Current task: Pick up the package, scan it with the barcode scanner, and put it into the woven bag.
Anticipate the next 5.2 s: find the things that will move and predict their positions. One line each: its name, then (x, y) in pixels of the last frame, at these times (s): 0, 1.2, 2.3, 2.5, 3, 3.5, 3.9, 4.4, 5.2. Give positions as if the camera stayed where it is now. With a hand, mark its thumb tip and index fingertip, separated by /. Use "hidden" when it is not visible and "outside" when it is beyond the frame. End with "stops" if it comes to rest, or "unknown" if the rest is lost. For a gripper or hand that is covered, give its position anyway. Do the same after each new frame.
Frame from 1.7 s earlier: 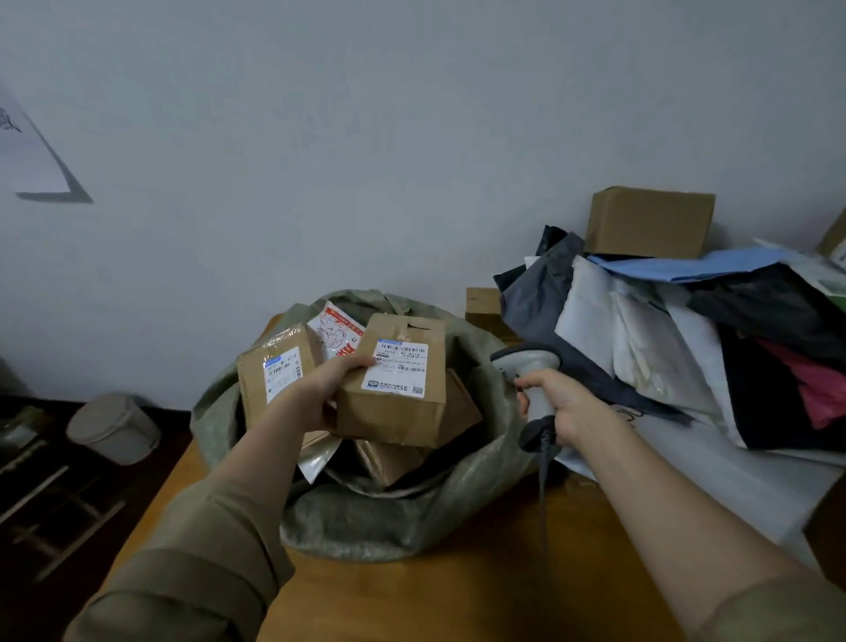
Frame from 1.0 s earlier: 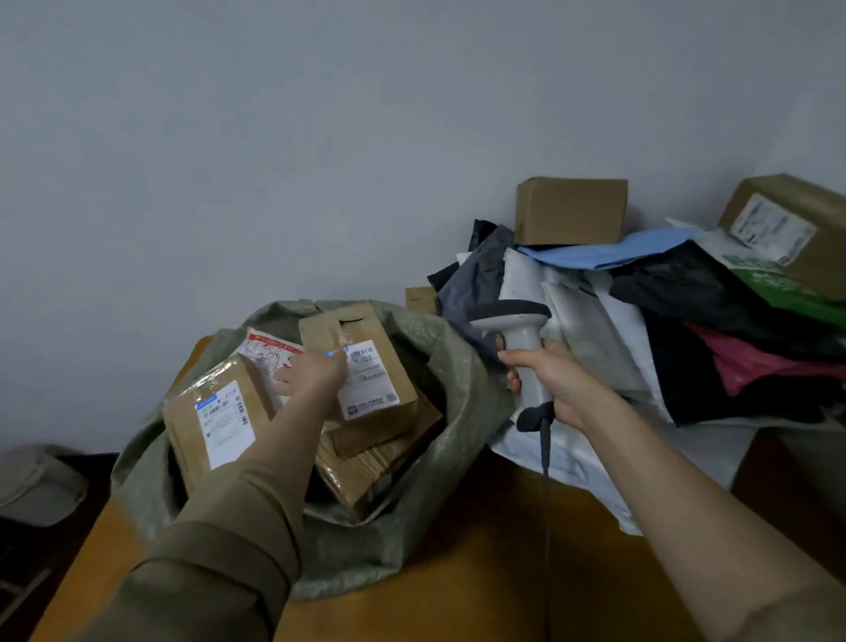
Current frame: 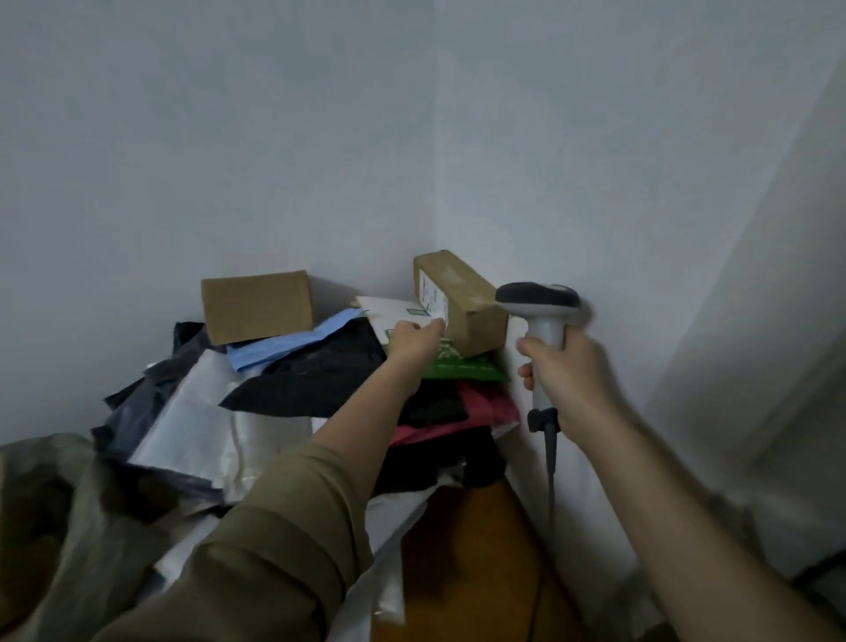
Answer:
gray barcode scanner: (543, 334) (479, 314) outside hidden hidden hidden hidden hidden outside
long narrow cardboard box: (459, 300) (423, 297) outside outside outside outside outside outside outside
left hand: (439, 317)/(427, 333) (416, 370)/(361, 338) outside outside outside outside outside outside outside
right hand: (521, 340)/(521, 338) (431, 306)/(459, 304) outside unknown

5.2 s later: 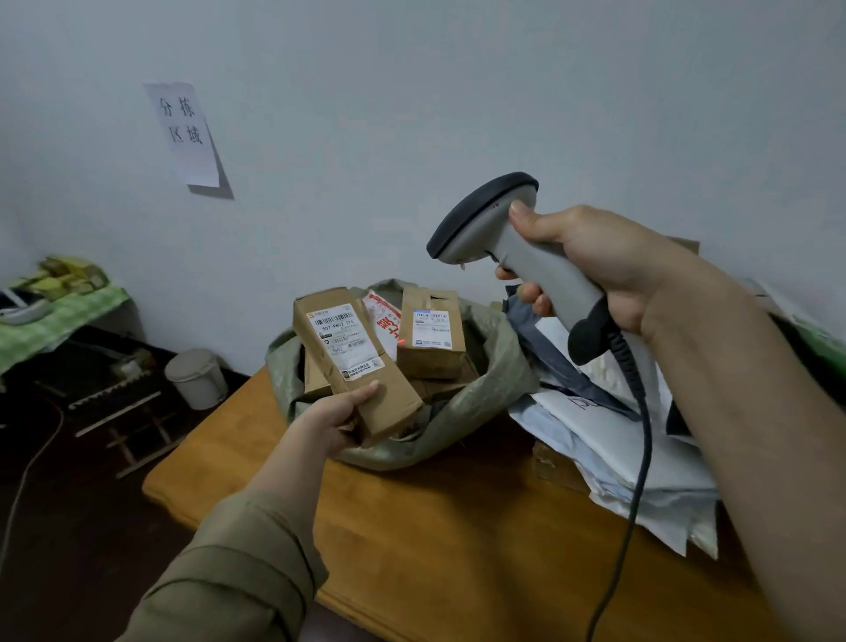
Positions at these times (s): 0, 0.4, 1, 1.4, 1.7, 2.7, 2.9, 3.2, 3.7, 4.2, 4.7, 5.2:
gray barcode scanner: (520, 253) (472, 224) (505, 250) (583, 263) (685, 279) outside (804, 294) (814, 301) outside outside outside outside
long narrow cardboard box: (356, 361) (349, 336) (384, 321) (398, 318) stops
cardboard box with red sticker: (644, 258) (644, 258) (644, 258) (644, 258) (644, 258) (644, 258) (644, 260) (642, 253) (747, 249) (767, 403) (642, 461) (658, 499)
left hand: (387, 385)/(367, 398) (371, 354)/(360, 373) (377, 317)/(375, 312) (414, 288)/(395, 275) (514, 300)/(514, 287) (626, 274)/(656, 227) (624, 289)/(657, 230) (628, 280)/(652, 225) (720, 235)/(739, 255) (735, 366)/(739, 409) (633, 459)/(611, 447) (611, 438)/(579, 434)
right hand: (500, 205)/(490, 250) (460, 187)/(449, 223) (487, 237)/(491, 249) (566, 253)/(566, 261) (664, 268)/(661, 273) (825, 277)/(826, 279) (780, 288)/(782, 290) (788, 296)/(793, 295) outside (827, 435)/outside (771, 441)/(843, 422) (817, 523)/(747, 479)

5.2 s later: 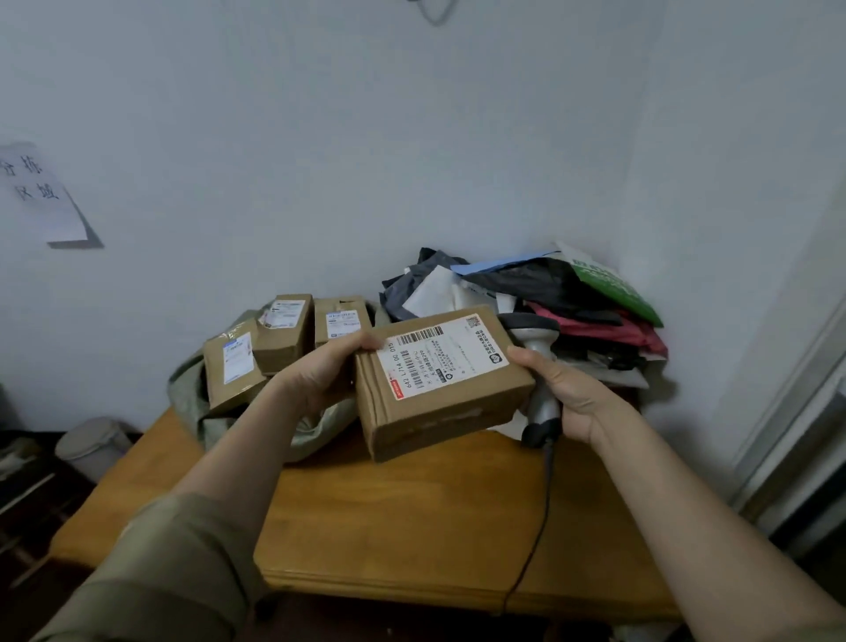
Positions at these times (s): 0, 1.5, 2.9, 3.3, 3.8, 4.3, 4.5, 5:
gray barcode scanner: (538, 364) (564, 245) (439, 243) (342, 275) (370, 310) (363, 366) (354, 379) (345, 341)
cardboard box with red sticker: (443, 379) (378, 368) (313, 380) (251, 387) (248, 348) (248, 343) (235, 344) (211, 337)
green woven bag: (271, 390) (271, 390) (271, 390) (271, 390) (271, 390) (271, 390) (321, 403) (307, 388)
left hand: (392, 341)/(394, 354) (382, 371)/(351, 383) (315, 395)/(306, 396) (257, 394)/(241, 403) (273, 366)/(270, 376) (275, 373)/(279, 383) (269, 372)/(279, 390) (249, 367)/(282, 390)
right hand: (506, 358)/(496, 354) (562, 208)/(544, 246) (428, 206)/(420, 243) (312, 256)/(323, 276) (349, 321)/(351, 315) (335, 367)/(359, 382) (332, 383)/(342, 383) (331, 348)/(331, 339)

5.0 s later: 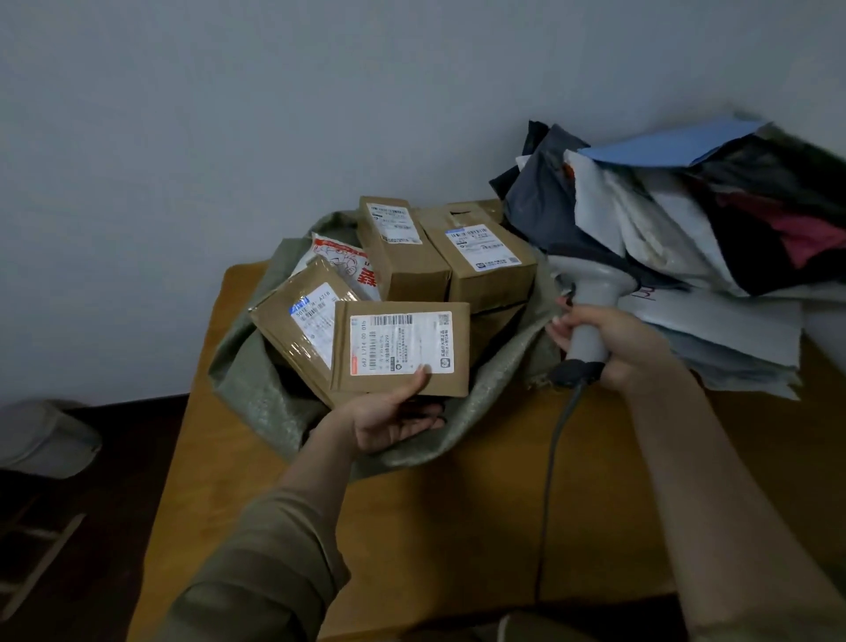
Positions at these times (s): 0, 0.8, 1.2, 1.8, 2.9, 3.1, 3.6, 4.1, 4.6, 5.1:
gray barcode scanner: (591, 307) (569, 294) (567, 277) (593, 259) (599, 85) (594, 84) (642, 24) outside (621, 78) (587, 202)
cardboard box with red sticker: (402, 348) (417, 435) stops
green woven bag: (383, 344) (398, 344) (376, 332) (402, 355) (346, 258) (349, 269) (327, 269) (317, 247) (344, 302) (385, 369)
left hand: (439, 375)/(438, 381) (270, 362)/(238, 384) (150, 305)/(143, 323) (237, 288)/(244, 291) (61, 162)/(82, 160) (47, 177)/(63, 174) outside outside (55, 195)/(72, 203) (245, 284)/(219, 241)
right hand: (556, 319)/(555, 305) (530, 305)/(539, 306) (536, 288)/(552, 290) (568, 262)/(569, 263) (546, 117)/(563, 88) (545, 110)/(560, 87) (584, 56)/(600, 21) (616, 12)/outside (580, 107)/(593, 84) (562, 228)/(580, 221)

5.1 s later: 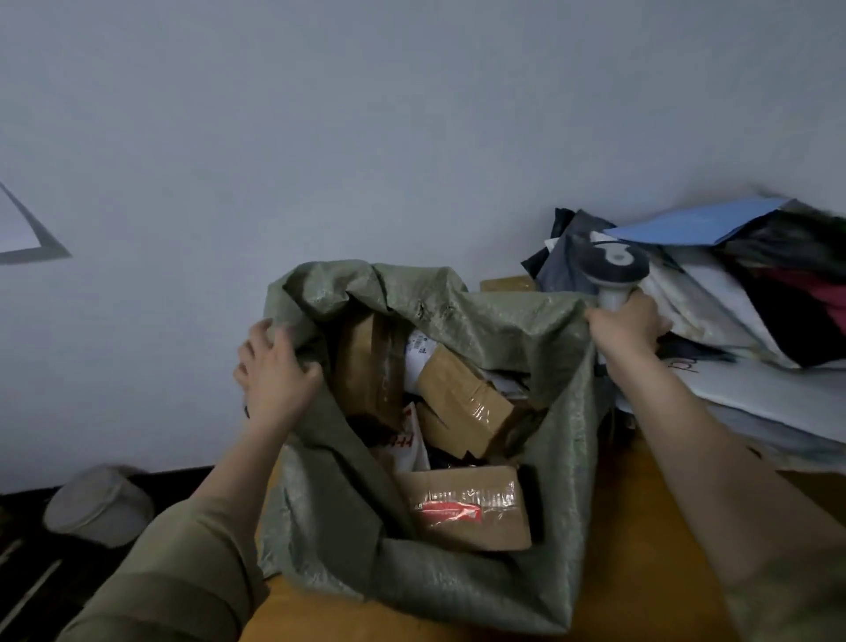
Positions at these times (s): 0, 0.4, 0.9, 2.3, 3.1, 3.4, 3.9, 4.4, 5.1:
gray barcode scanner: (613, 285) (599, 339) (703, 329) outside outside outside outside outside outside
green woven bag: (430, 443) (404, 449) (384, 450) stops
green and white mailer pouch: hidden outside outside outside (840, 307) outside outside (767, 326) outside
left hand: (308, 364)/(289, 328) (349, 460)/(342, 436) (463, 366)/(454, 354) outside (773, 372)/(750, 363) (779, 374)/(749, 335) (826, 361)/(837, 295) (811, 372)/(780, 371) (781, 295)/(773, 261)
right hand: (592, 308)/(609, 301) (578, 363)/(584, 343) (674, 340)/(676, 331) outside outside outside outside outside outside

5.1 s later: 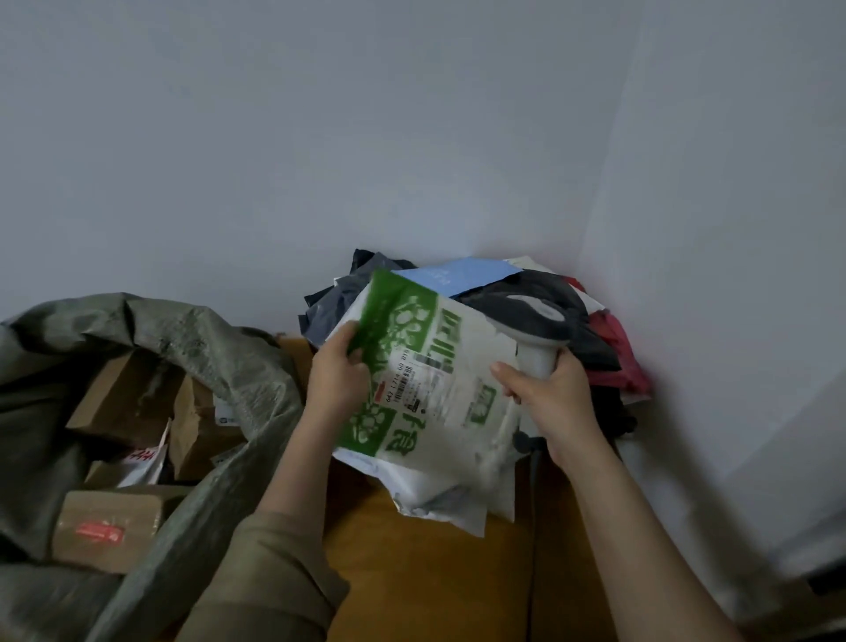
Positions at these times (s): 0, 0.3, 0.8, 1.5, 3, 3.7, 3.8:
gray barcode scanner: (534, 355) (536, 364) (570, 359) (494, 323) (378, 333) (330, 365) (348, 362)
green and white mailer pouch: (426, 384) (433, 412) (458, 383) (380, 353) (166, 380) (132, 431) (129, 430)
left hand: (354, 351)/(367, 320) (395, 332)/(426, 319) (437, 444)/(436, 419) (356, 387)/(343, 376) (175, 442)/(148, 445) (142, 425)/(88, 460) (185, 402)/(148, 411)
right hand: (493, 362)/(510, 345) (498, 373)/(518, 356) (533, 358)/(561, 354) (482, 304)/(474, 327) (364, 298)/(343, 324) (313, 339)/(303, 352) (332, 335)/(322, 351)

